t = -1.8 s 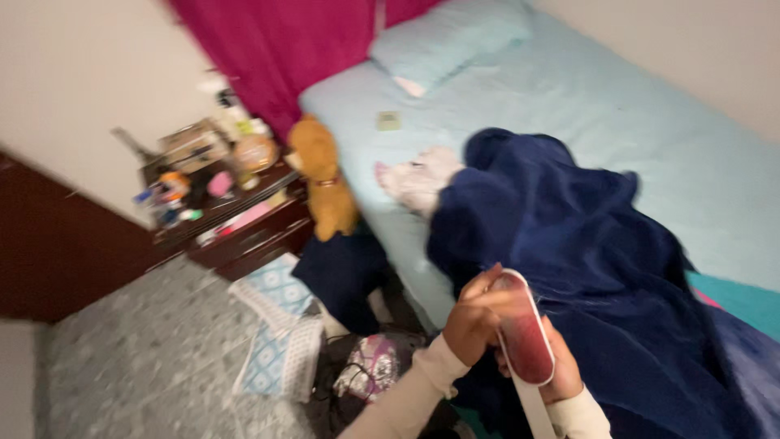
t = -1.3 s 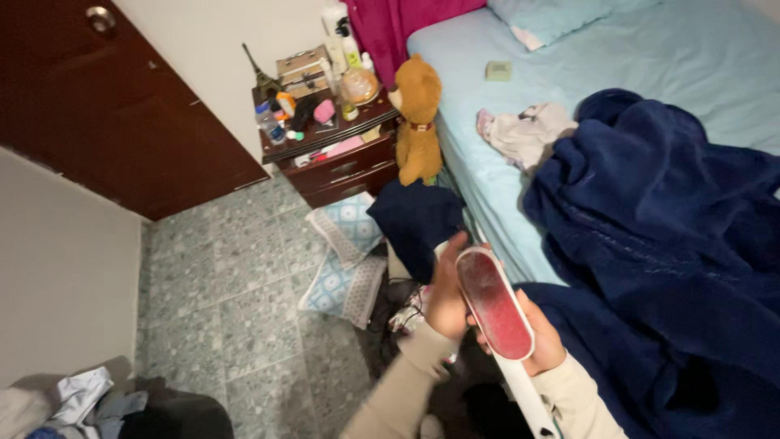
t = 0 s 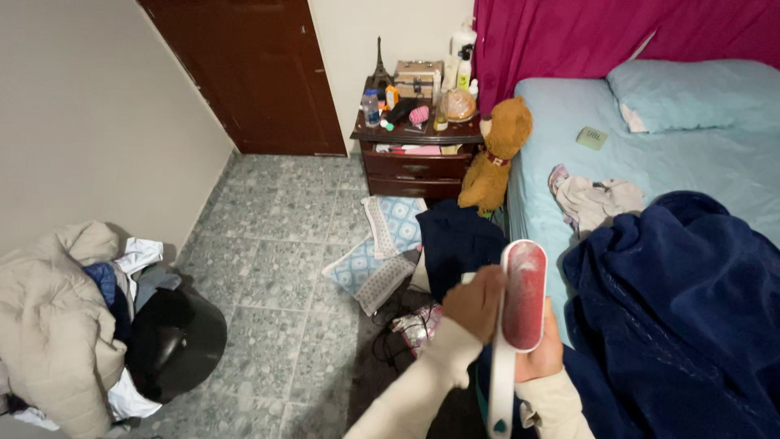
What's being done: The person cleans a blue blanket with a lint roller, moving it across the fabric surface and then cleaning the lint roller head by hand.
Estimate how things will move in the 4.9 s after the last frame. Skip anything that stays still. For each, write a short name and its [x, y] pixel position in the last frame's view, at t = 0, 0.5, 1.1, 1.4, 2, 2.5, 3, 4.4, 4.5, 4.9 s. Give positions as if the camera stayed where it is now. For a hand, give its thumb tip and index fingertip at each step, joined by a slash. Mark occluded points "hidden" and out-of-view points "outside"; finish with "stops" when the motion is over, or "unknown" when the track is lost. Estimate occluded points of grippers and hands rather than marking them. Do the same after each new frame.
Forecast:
white lint brush with red pad: [518, 317] [515, 317] [488, 305] [475, 302] [405, 324] [291, 318] [208, 309] [169, 104] [157, 91] [168, 105]
left hand: [501, 282]/[497, 273] [506, 274]/[494, 277] [467, 254]/[461, 243] [474, 294]/[458, 259] [395, 300]/[390, 289] [267, 302]/[266, 295] [160, 286]/[163, 272] [132, 95]/[126, 75] [132, 86]/[139, 74] [125, 66]/[142, 74]
right hand: [546, 298]/[515, 285] [543, 295]/[513, 282] [516, 285]/[484, 278] [499, 282]/[471, 273] [426, 306]/[403, 297] [311, 298]/[290, 293] [225, 284]/[202, 283] [184, 93]/[170, 91] [175, 81]/[153, 79] [181, 101]/[174, 95]

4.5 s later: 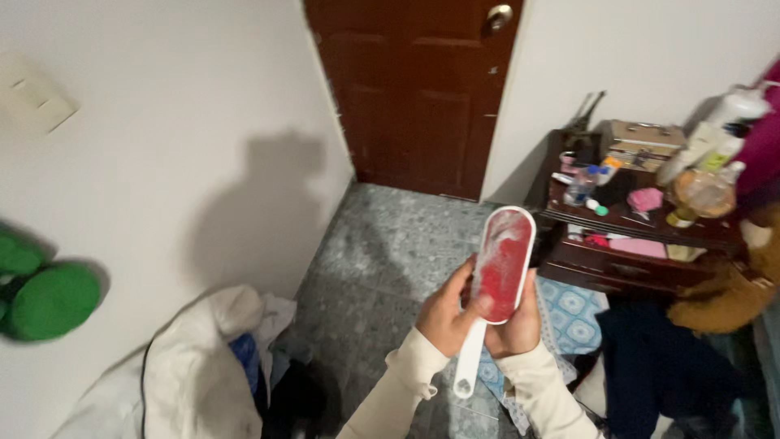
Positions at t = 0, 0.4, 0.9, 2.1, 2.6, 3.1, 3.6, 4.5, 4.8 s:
white lint brush with red pad: [497, 283] [479, 284] [474, 297] [462, 312] [460, 320] [477, 332] [469, 329] [437, 300] [442, 220]
left hand: [489, 299]/[474, 255] [469, 253]/[468, 248] [471, 253]/[467, 258] [420, 239]/[454, 231] [435, 236]/[443, 234] [449, 273]/[440, 269] [437, 261]/[445, 244] [431, 292]/[421, 273] [440, 217]/[428, 188]
right hand: [535, 270]/[488, 258] [515, 288]/[485, 263] [507, 294]/[480, 270] [487, 288]/[441, 297] [488, 293]/[449, 295] [493, 300]/[458, 321] [487, 299]/[449, 308] [466, 288]/[439, 278] [462, 219]/[439, 211]

